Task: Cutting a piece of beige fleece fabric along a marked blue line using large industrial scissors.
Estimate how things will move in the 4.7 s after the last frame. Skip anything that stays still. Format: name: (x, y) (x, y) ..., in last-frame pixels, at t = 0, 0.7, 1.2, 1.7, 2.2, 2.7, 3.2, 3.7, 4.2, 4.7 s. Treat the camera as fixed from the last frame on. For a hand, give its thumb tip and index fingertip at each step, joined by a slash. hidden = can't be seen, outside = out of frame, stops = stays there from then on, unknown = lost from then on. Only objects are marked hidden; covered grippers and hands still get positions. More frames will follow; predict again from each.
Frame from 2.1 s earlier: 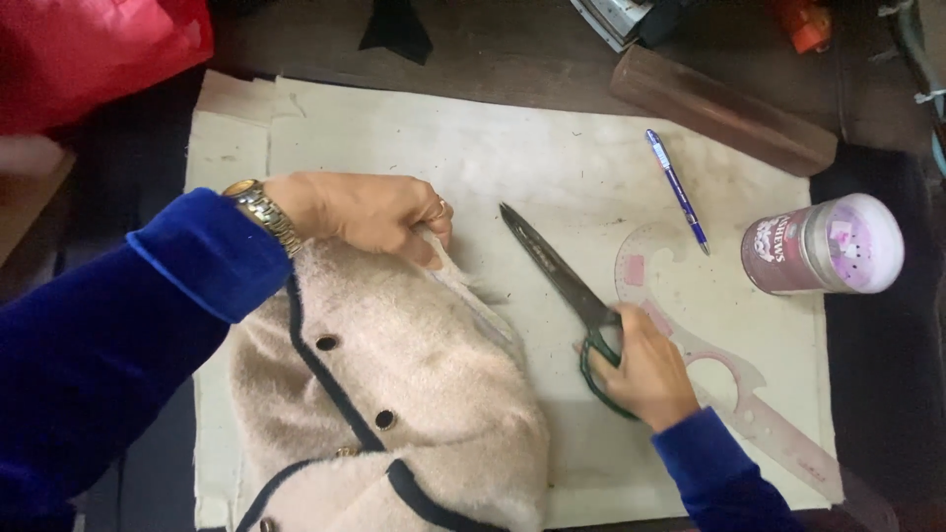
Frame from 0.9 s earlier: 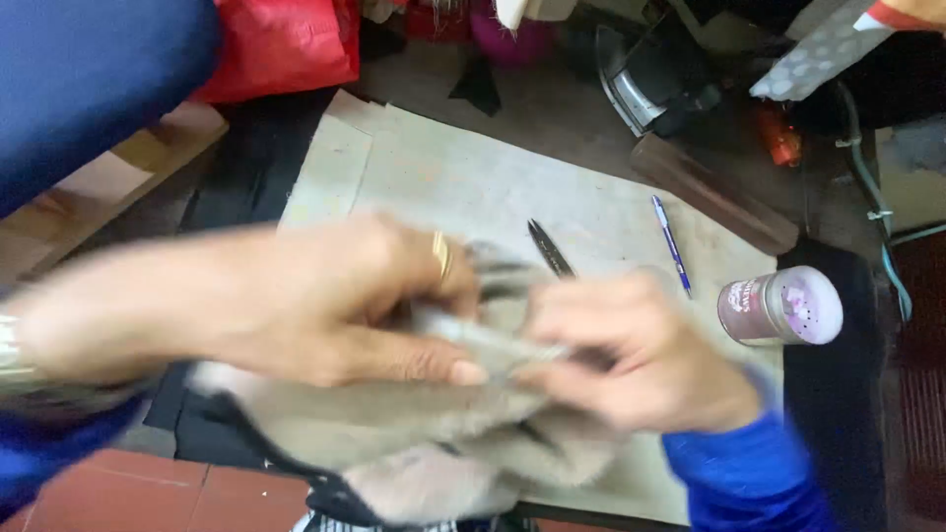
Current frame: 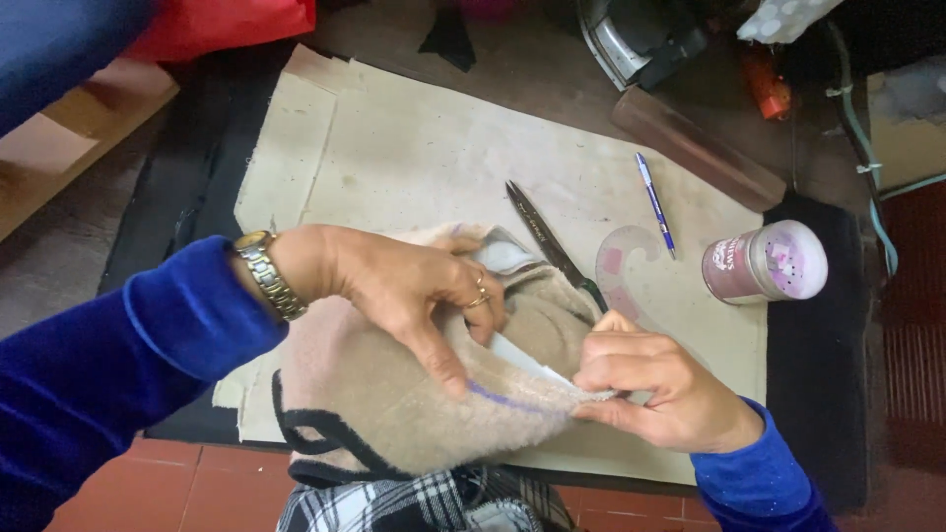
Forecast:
beige fleece jacket: (426, 387) (392, 371) (380, 371) (382, 368) (384, 365) (385, 362) (394, 359) (396, 356) (385, 380) (402, 365)
left hand: (454, 387)/(467, 365) (394, 354)/(389, 314) (393, 335)/(352, 309) (395, 332)/(371, 308) (396, 333)/(372, 307) (405, 332)/(394, 287) (394, 324)/(385, 295) (403, 303)/(419, 295) (416, 321)/(403, 315) (383, 307)/(389, 312)
right hand: (569, 415)/(577, 405) (500, 344)/(518, 342) (495, 335)/(515, 329) (498, 334)/(515, 326) (498, 333)/(519, 327) (498, 331)/(519, 325) (497, 325)/(519, 324) (490, 317)/(514, 321) (481, 337)/(496, 348) (477, 327)/(490, 337)

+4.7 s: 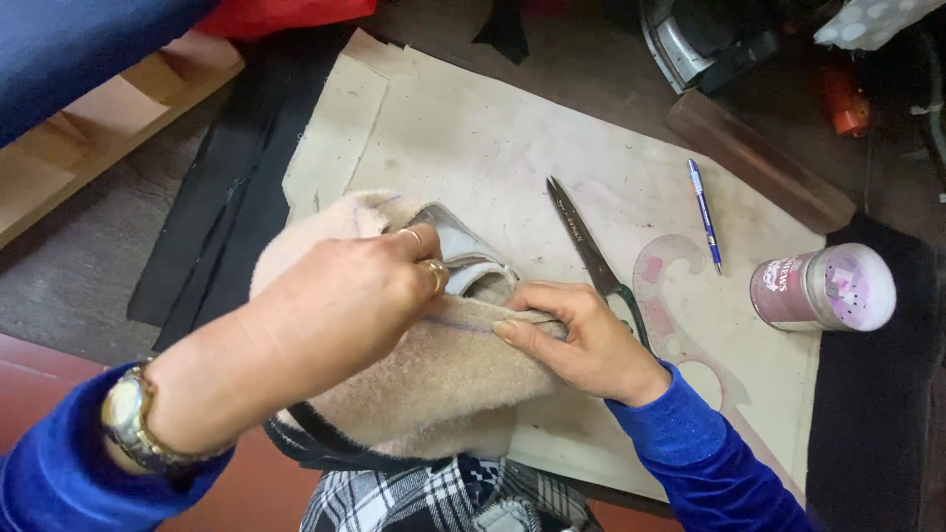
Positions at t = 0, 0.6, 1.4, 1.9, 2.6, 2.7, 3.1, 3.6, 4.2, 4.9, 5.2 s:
beige fleece jacket: (421, 355) (408, 357) (417, 350) (413, 346) (399, 345) (399, 346) (401, 345) (399, 345) (396, 354) (400, 334) (398, 334)
large green-handled scissors: (600, 275) (600, 275) (602, 279) (614, 270) (762, 306) (767, 297) (726, 276) (646, 289) (647, 297) (633, 307) (643, 309)
left hand: (409, 295)/(415, 301) (485, 320)/(479, 318) (483, 310)/(485, 314) (474, 310)/(477, 311) (474, 303)/(469, 312) (474, 301)/(469, 310) (475, 304)/(470, 311) (474, 305)/(469, 309) (471, 311)/(454, 312) (474, 297)/(465, 298) (475, 303)/(458, 302)
right hand: (500, 325)/(513, 338) (499, 319)/(504, 332) (618, 350)/(632, 294) (636, 325)/(637, 269) (804, 361)/(769, 279) (814, 349)/(792, 281) (776, 331)/(777, 283) (695, 356)/(662, 283) (698, 376)/(682, 284) (687, 367)/(669, 331) (703, 368)/(690, 331)

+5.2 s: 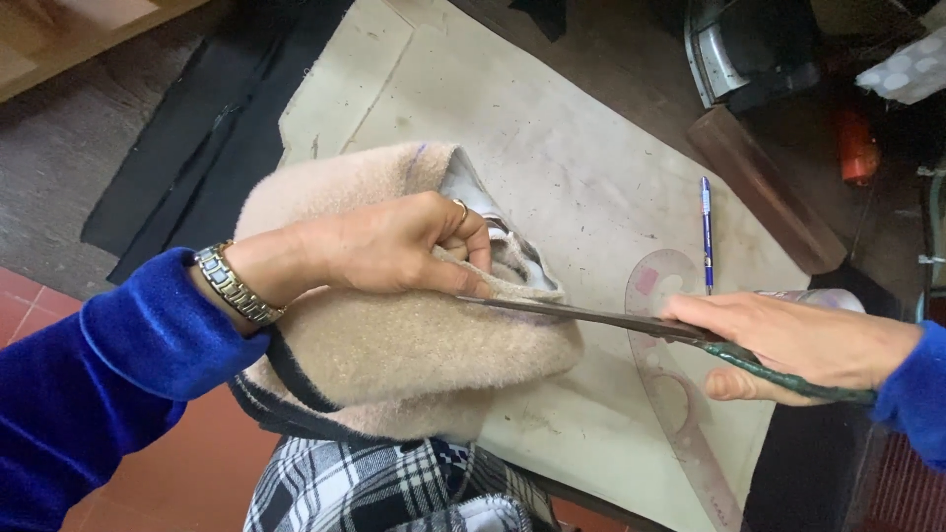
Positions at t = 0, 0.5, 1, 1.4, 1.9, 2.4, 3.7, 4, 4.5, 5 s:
beige fleece jacket: (402, 313) (403, 314) (404, 327) (407, 332) (408, 335) (402, 338) (404, 333) (422, 354) (410, 349) (414, 346)
large green-handled scissors: (656, 327) (650, 327) (695, 287) (613, 282) (601, 231) stops
left hand: (489, 294)/(471, 289) (489, 292)/(473, 288) (468, 307)/(459, 297) (462, 306)/(459, 294) (462, 311)/(461, 302) (465, 314)/(461, 304) (465, 305)/(454, 289) (463, 291)/(448, 289) (506, 306)/(486, 312) (507, 306)/(498, 305)
right hand: (702, 394)/(687, 352) (684, 401)/(689, 353) (689, 351)/(705, 306) (611, 328)/(633, 298) (524, 330)/(532, 315) (520, 337)/(534, 322) (546, 318)/(545, 287) (537, 317)/(539, 312) (550, 312)/(547, 294) (560, 305)/(575, 306)

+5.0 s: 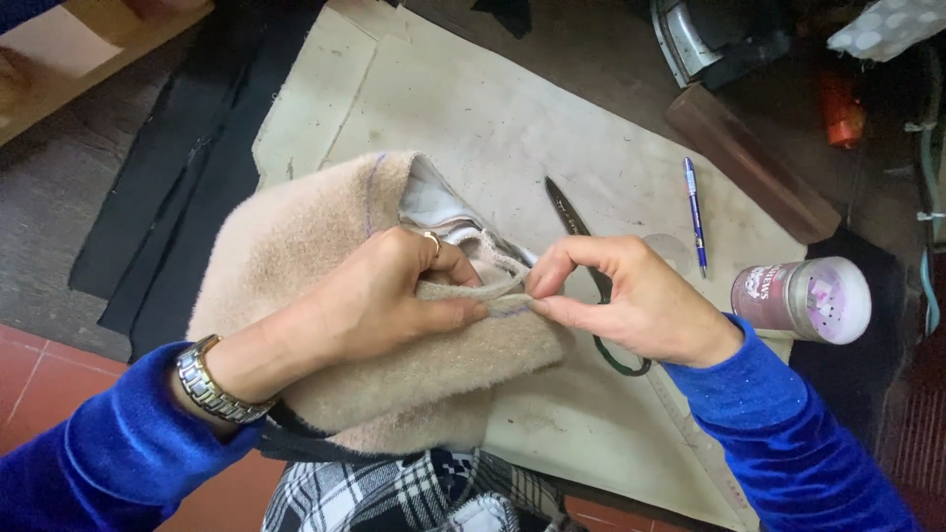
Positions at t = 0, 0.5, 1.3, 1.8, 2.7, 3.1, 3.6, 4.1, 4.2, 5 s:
beige fleece jacket: (392, 361) (385, 360) (382, 360) (379, 363) (373, 357) (373, 351) (375, 351) (381, 341) stops
large green-handled scissors: (576, 226) (576, 226) (627, 263) (705, 275) (623, 271) (625, 280) (635, 289) (624, 310) (623, 315) (665, 322)
left hand: (483, 311)/(474, 311) (475, 316)/(481, 304) (470, 314)/(477, 300) (477, 315)/(470, 312) (478, 315)/(460, 304) (458, 307)/(445, 315) (461, 311)/(449, 310) (458, 305)/(452, 308) (448, 302)/(455, 310) (453, 312)/(449, 318)
right hand: (536, 304)/(550, 305) (598, 277)/(592, 251) (644, 327)/(647, 269) (734, 340)/(723, 277) (681, 343)/(640, 261) (678, 351)/(635, 267) (690, 367)/(648, 276) (682, 378)/(653, 324) (689, 380)/(660, 336) (707, 405)/(676, 319)

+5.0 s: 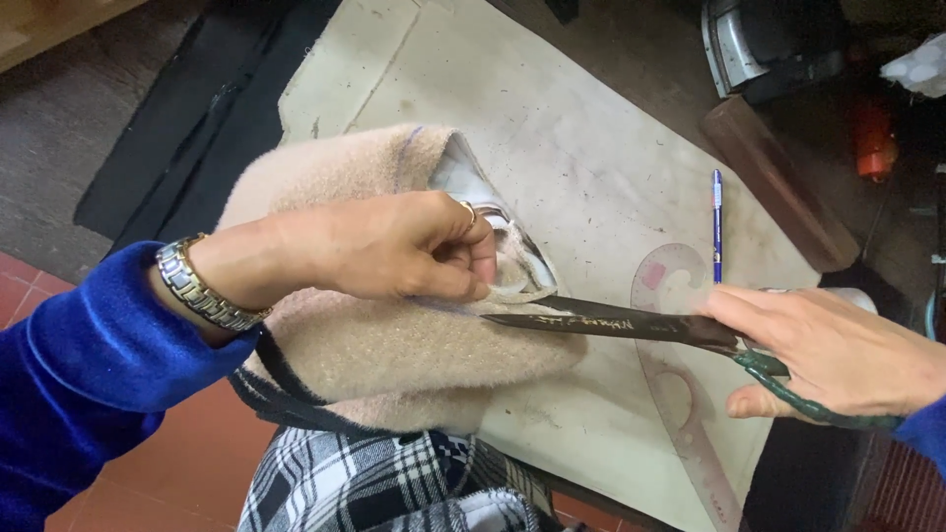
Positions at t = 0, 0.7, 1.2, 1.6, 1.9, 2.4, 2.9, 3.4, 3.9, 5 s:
beige fleece jacket: (402, 313) (403, 321) (396, 335) (394, 338) (389, 341) (390, 339) (391, 342) (402, 332) (403, 334) (391, 314)
large green-handled scissors: (687, 330) (682, 333) (690, 330) (690, 331) (698, 275) (613, 246) (621, 247) stops
left hand: (479, 293)/(475, 298) (490, 309)/(472, 307) (493, 316)/(481, 309) (496, 314)/(493, 311) (496, 309)/(494, 311) (483, 310)/(490, 299) (497, 309)/(501, 301) (480, 333)/(468, 302) (421, 338)/(430, 264) (403, 287)/(388, 252)
right hand: (716, 418)/(693, 328) (711, 423)/(709, 324) (721, 423)/(704, 316) (719, 424)/(699, 318) (700, 342)/(715, 293) (610, 290)/(632, 250) (517, 318)/(508, 278) (534, 330)/(545, 338) (560, 348)/(570, 340) (561, 345)/(574, 338)

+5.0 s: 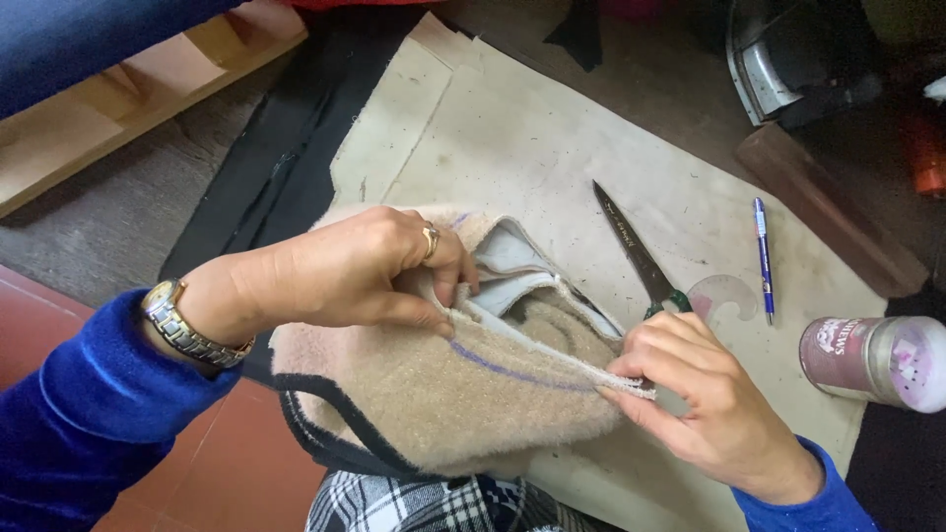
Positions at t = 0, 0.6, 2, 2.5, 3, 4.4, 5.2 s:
beige fleece jacket: (436, 362) (437, 362) (399, 372) (286, 333) (404, 341) (440, 330) (451, 311)
left hand: (446, 336)/(432, 304) (455, 335)/(444, 307) (291, 232)/(293, 203) (301, 162)/(388, 170) (526, 210)/(519, 197) (532, 193)/(527, 186) (538, 207)/(542, 197)
right hand: (602, 389)/(615, 381) (600, 388)/(615, 378) (567, 307)/(550, 284) (427, 327)/(414, 287) (543, 306)/(547, 300) (566, 300)/(566, 297) (573, 299)/(560, 239)

